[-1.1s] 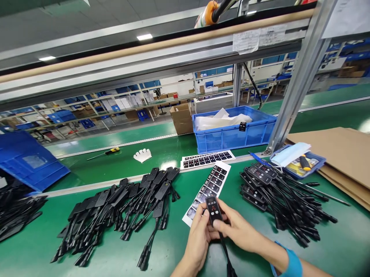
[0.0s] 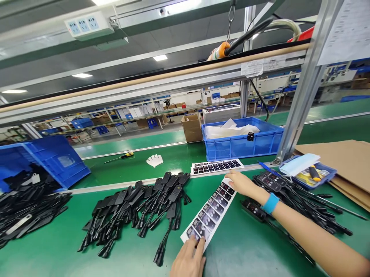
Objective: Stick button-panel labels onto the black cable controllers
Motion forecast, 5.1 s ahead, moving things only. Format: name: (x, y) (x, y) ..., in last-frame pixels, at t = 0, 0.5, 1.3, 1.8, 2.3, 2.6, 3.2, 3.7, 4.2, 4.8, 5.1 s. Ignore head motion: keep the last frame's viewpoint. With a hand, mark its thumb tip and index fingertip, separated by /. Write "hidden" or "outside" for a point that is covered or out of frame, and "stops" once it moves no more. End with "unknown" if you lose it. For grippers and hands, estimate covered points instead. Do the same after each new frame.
black cable controller: hidden hidden (217, 209) (229, 218) (230, 219) (230, 220) (221, 213) (220, 212) hidden hidden hidden
black button-panel label: (228, 184) (230, 183) (233, 207) (229, 218) (230, 219) (230, 220) (221, 214) (220, 213) hidden hidden hidden
black button-panel label: hidden hidden hidden (220, 196) (220, 196) (220, 196) (220, 196) (220, 196) (220, 196) (226, 184) (225, 201)
right hand: (231, 182)/(224, 180) (230, 174)/(230, 178) (233, 192)/(233, 196) (227, 203)/(227, 207) (227, 205)/(228, 208) (227, 205)/(228, 208) (220, 232)/(215, 202) (222, 218)/(216, 198) (240, 197)/(231, 196) (230, 177)/(230, 181) (229, 195)/(230, 200)

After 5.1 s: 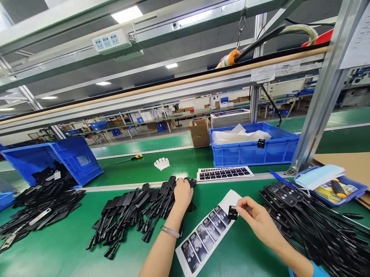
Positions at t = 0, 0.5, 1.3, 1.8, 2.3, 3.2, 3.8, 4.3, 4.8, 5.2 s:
black cable controller: hidden (212, 207) (236, 228) (237, 231) (238, 232) (229, 227) (231, 223) (229, 227) (230, 230) (262, 212)
black button-panel label: (233, 212) (241, 214) (236, 226) (237, 229) (238, 231) (229, 226) (231, 223) (229, 227) (230, 230) (249, 222)
left hand: (190, 187)/(188, 184) (220, 211)/(215, 204) (245, 248)/(234, 221) (245, 245)/(235, 222) (242, 247)/(235, 223) (225, 223)/(226, 216) (222, 220)/(222, 213) (223, 220)/(226, 215) (224, 221)/(225, 214) (228, 239)/(233, 230)
right hand: (237, 206)/(238, 211) (244, 204)/(245, 209) (235, 216)/(236, 218) (234, 217)/(236, 220) (234, 219)/(236, 221) (228, 231)/(221, 209) (236, 235)/(223, 209) (239, 242)/(222, 214) (240, 242)/(222, 216) (269, 216)/(254, 202)

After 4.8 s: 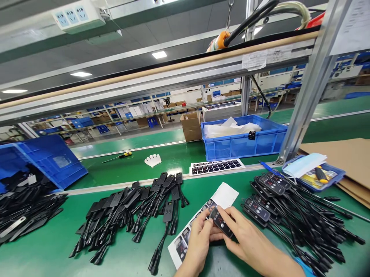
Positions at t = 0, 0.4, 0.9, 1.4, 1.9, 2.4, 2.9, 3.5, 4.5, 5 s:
black cable controller: (222, 223) (252, 203) (261, 202) stops
black cable controller: (168, 212) (168, 212) (168, 212) (165, 216) (183, 206) (216, 221) (225, 227) (227, 229) (218, 222) (228, 202)
black button-panel label: (222, 223) (240, 213) (261, 202) stops
black button-panel label: (214, 206) (214, 206) (215, 209) (220, 200) (222, 206) (229, 211) (225, 225) (227, 228) (218, 222) (228, 202)
left hand: (216, 216)/(217, 208) (220, 232)/(225, 222) (206, 235)/(216, 232) (169, 211)/(172, 206) (191, 205)/(189, 204) (226, 233)/(219, 214) (234, 248)/(225, 216) (233, 244)/(226, 217) (217, 220)/(216, 210) (215, 219)/(219, 208)
right hand: (231, 234)/(214, 210) (259, 206)/(245, 194) (214, 200)/(210, 200) (229, 194)/(229, 199) (232, 200)/(233, 205) (234, 198)/(237, 205) (223, 210)/(228, 214) (223, 213)/(227, 216) (220, 222)/(213, 206) (236, 212)/(226, 196)

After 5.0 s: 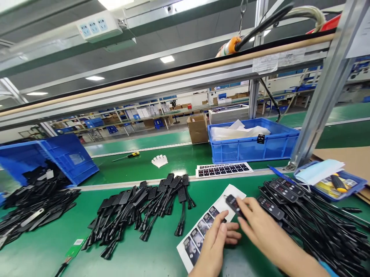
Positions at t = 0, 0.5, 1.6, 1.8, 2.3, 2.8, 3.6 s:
black cable controller: (236, 206) (268, 199) stops
black cable controller: (182, 195) (182, 195) (181, 202) (185, 200) (224, 224) (232, 230) (234, 232)
black button-panel label: (236, 206) (268, 199) stops
black button-panel label: (216, 214) (218, 217) (229, 214) (230, 215) (234, 223) (233, 230) (235, 232)
left hand: (223, 222)/(227, 212) (202, 217)/(209, 210) (178, 210)/(176, 196) (184, 205)/(183, 194) (233, 234)/(231, 221) (241, 255)/(234, 225) (241, 249)/(235, 225)
right hand: (244, 217)/(234, 200) (224, 206)/(215, 202) (236, 211)/(236, 209) (238, 207)/(236, 208) (233, 208)/(236, 212) (230, 216)/(232, 219) (231, 215)/(231, 212)

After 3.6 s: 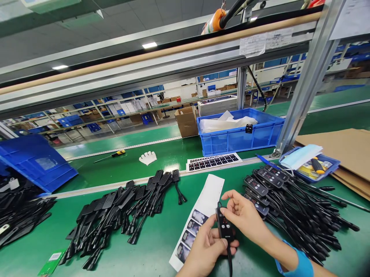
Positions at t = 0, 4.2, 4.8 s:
green circuit board with cable: (51, 263) (223, 234) (230, 246)
left hand: (232, 240)/(225, 216) (216, 219)/(214, 229) (227, 230)/(220, 237)
right hand: (221, 207)/(222, 204) (223, 226)/(219, 226) (222, 231)/(226, 235)

